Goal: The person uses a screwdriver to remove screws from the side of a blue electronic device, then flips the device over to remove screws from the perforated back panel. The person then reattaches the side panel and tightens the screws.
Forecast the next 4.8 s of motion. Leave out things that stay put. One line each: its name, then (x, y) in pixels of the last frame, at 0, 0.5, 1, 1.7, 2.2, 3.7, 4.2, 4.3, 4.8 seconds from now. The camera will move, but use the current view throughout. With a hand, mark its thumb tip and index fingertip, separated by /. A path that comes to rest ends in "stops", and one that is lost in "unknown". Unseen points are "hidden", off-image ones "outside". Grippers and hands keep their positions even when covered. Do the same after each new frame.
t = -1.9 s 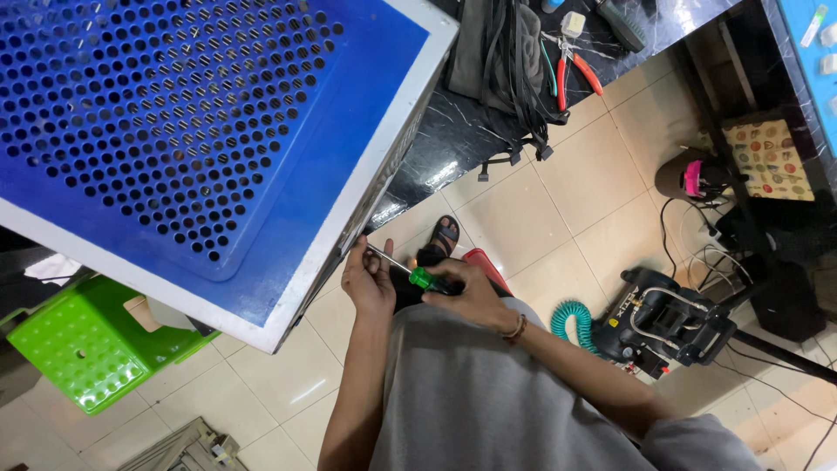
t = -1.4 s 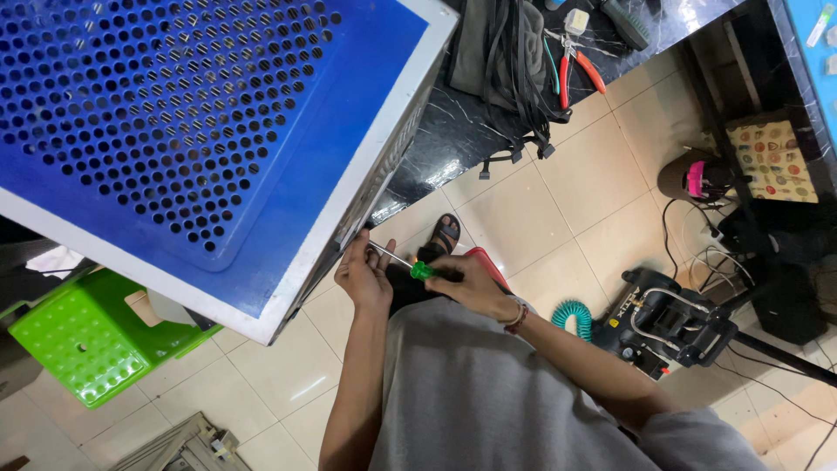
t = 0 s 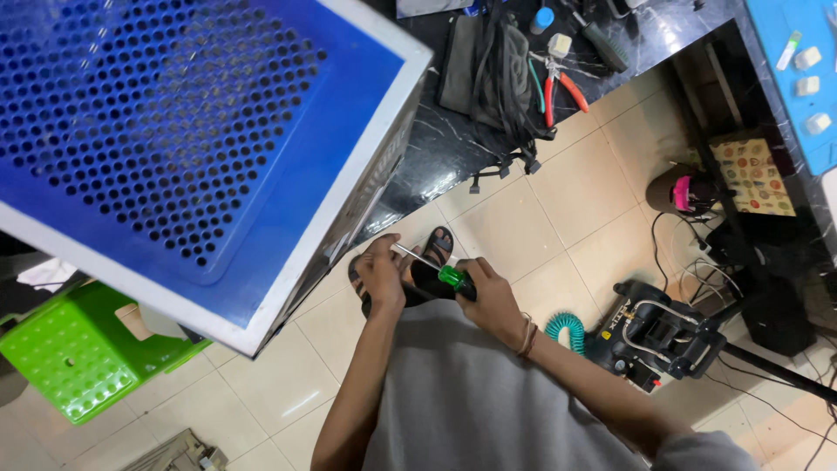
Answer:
green-handled screwdriver: (449, 276) (505, 236) (556, 158) (440, 145) (445, 132) hidden hidden hidden hidden
blue and silver computer case: (163, 144) (163, 144) (163, 144) (163, 144) (163, 144) (197, 53) (230, 75) (252, 82) (181, 102)
left hand: (395, 239)/(399, 240) (430, 173)/(437, 181) (469, 132)/(477, 132) (429, 152)/(439, 138) (435, 122)/(442, 148) outside (3, 25)/(21, 11) (30, 55)/(36, 38) outside
right hand: (456, 296)/(455, 270) (507, 258)/(516, 234) (553, 172)/(567, 156) (444, 162)/(446, 142) (471, 158)/(471, 125) (355, 265)/(373, 253) (384, 268)/(399, 248) (411, 275)/(423, 252) (422, 266)/(436, 254)

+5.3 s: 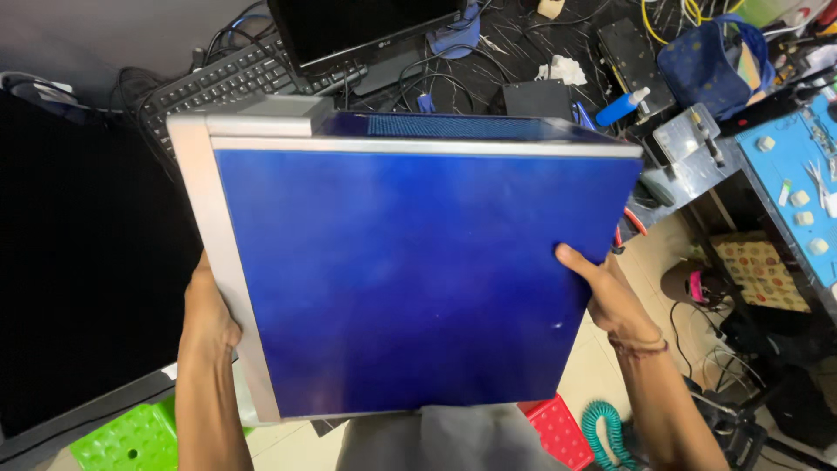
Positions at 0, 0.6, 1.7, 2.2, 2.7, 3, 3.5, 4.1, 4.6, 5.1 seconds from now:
blue and silver computer case: (405, 262) (406, 263) (408, 263) (408, 264) (404, 266) (402, 268) (402, 268) (404, 268) (401, 264) (392, 251)
blue side panel: (421, 277) (419, 266) (420, 267) (419, 269) (416, 270) (416, 269) (415, 271) (422, 271) (418, 268) (408, 256)
left hand: (207, 259)/(229, 264) (245, 240)/(271, 255) (298, 210)/(296, 239) (295, 211)/(294, 247) (295, 209)/(295, 245) (296, 209)/(296, 242) (315, 208)/(298, 241) (319, 210)/(301, 244) (348, 194)/(324, 221) (359, 221)/(339, 248)
right hand: (550, 238)/(562, 223) (489, 184)/(505, 206) (493, 187)/(515, 183) (516, 184)/(534, 192) (511, 179)/(536, 184) (515, 164)/(535, 184) (518, 166)/(529, 188) (520, 163)/(531, 183) (511, 164)/(523, 177) (505, 252)/(547, 217)

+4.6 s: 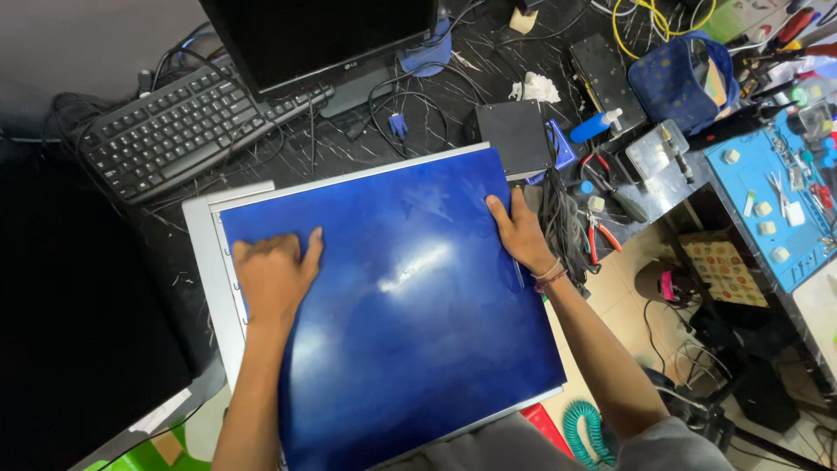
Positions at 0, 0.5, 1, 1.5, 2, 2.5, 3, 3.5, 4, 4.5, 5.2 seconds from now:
blue and silver computer case: (377, 307) (366, 297) (360, 287) (374, 285) (383, 307) (374, 305) (362, 296) (363, 291) (351, 279) (370, 278) (382, 300)
blue side panel: (395, 310) (384, 300) (376, 289) (391, 284) (400, 307) (389, 307) (376, 300) (379, 294) (360, 282) (382, 281) (394, 300)
left hand: (317, 236)/(292, 266) (330, 265)/(309, 296) (372, 336)/(340, 367) (336, 304)/(311, 331) (339, 321)/(313, 343) (339, 327)/(316, 345) (330, 342)/(309, 355) (335, 342)/(287, 361) (315, 346)/(281, 369) (310, 352)/(273, 383) (295, 333)/(223, 352)
right hand: (488, 196)/(500, 206) (484, 294)/(526, 252) (499, 338)/(535, 298) (493, 259)/(512, 226) (483, 222)/(499, 183) (473, 225)/(487, 187) (481, 226)/(491, 190) (485, 233)/(497, 205) (511, 301)/(503, 284) (513, 300)/(511, 266) (482, 190)/(499, 155)

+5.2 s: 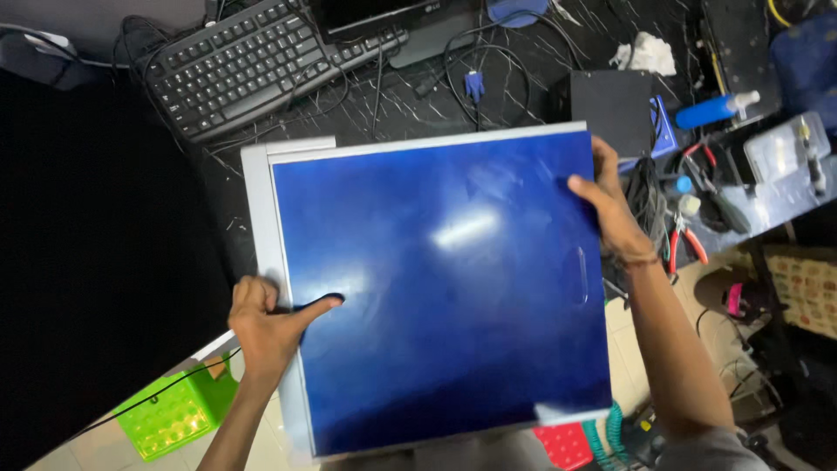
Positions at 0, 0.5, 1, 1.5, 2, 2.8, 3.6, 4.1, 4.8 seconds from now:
blue and silver computer case: (429, 288) (422, 269) (428, 281) (430, 253) (422, 261) (399, 269) (426, 287) (388, 260) (432, 268)
blue side panel: (442, 290) (436, 273) (442, 283) (444, 255) (436, 263) (410, 270) (438, 287) (397, 263) (446, 265)
left hand: (336, 306)/(265, 316) (333, 294)/(268, 316) (310, 288)/(255, 320) (298, 255)/(272, 261) (285, 253)/(271, 245) (307, 361)/(294, 342) (311, 357)/(306, 346) (302, 343)/(288, 339) (325, 340)/(308, 328)
right hand: (561, 182)/(586, 141) (551, 146)/(554, 141) (564, 139)/(552, 136) (601, 132)/(559, 146) (595, 130)/(572, 140) (572, 327)/(570, 299) (585, 329)/(590, 291) (685, 316)/(673, 291) (603, 266)/(589, 247)

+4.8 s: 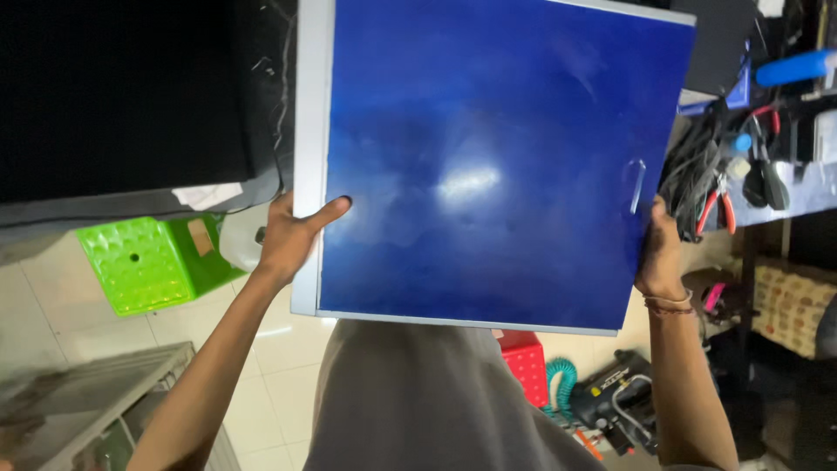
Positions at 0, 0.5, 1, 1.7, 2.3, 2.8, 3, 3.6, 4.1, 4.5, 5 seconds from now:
blue and silver computer case: (477, 164) (462, 194) (443, 209) (481, 193) (513, 201) (511, 174) (501, 169) (502, 171) (505, 87) (486, 144) (494, 141)
blue side panel: (493, 164) (480, 195) (457, 214) (483, 196) (515, 203) (515, 176) (507, 174) (511, 176) (515, 96) (500, 148) (508, 145)
left hand: (352, 205)/(332, 194) (348, 206)/(328, 208) (340, 198)/(320, 189) (475, 318)/(439, 298) (569, 336)/(539, 327) (590, 333)/(566, 326) (590, 322)/(562, 322) (646, 163)/(611, 171) (633, 28)/(595, 33) outside outside
right hand: (652, 206)/(638, 188) (617, 200)/(636, 179) (617, 242)/(642, 228) (591, 333)/(587, 305) (598, 336)/(580, 321) (614, 333)/(594, 330) (626, 327)/(602, 321) (655, 115)/(643, 131) (666, 44)/(661, 30) (664, 59)/(644, 54) (679, 53)/(648, 60)

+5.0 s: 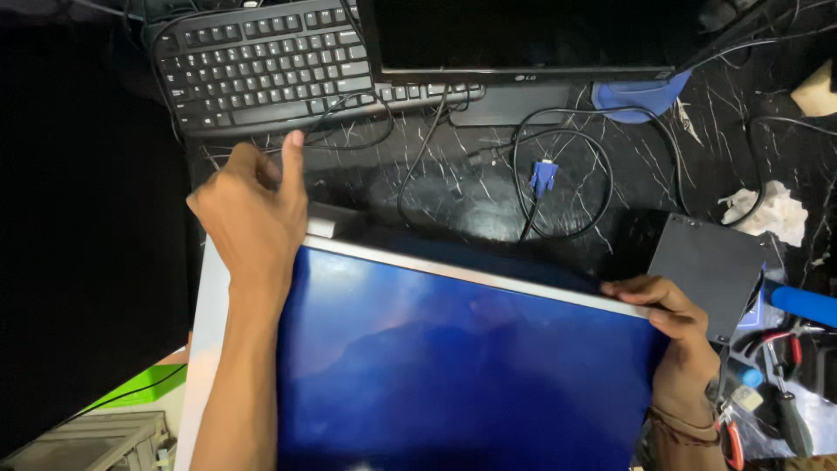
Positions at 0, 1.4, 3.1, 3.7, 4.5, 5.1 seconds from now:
blue and silver computer case: (432, 366) (415, 381) (377, 363) (403, 403) (402, 391) (398, 409)
blue side panel: (447, 375) (430, 387) (383, 364) (416, 406) (417, 392) (412, 408)
left hand: (294, 133)/(272, 186) (191, 411)/(196, 447) (162, 376)/(149, 412) (199, 415)/(194, 420) (203, 431)/(189, 435) (208, 427)/(190, 434)
right hand: (652, 317)/(620, 301) outside/(585, 443) outside outside outside/(565, 445) outside

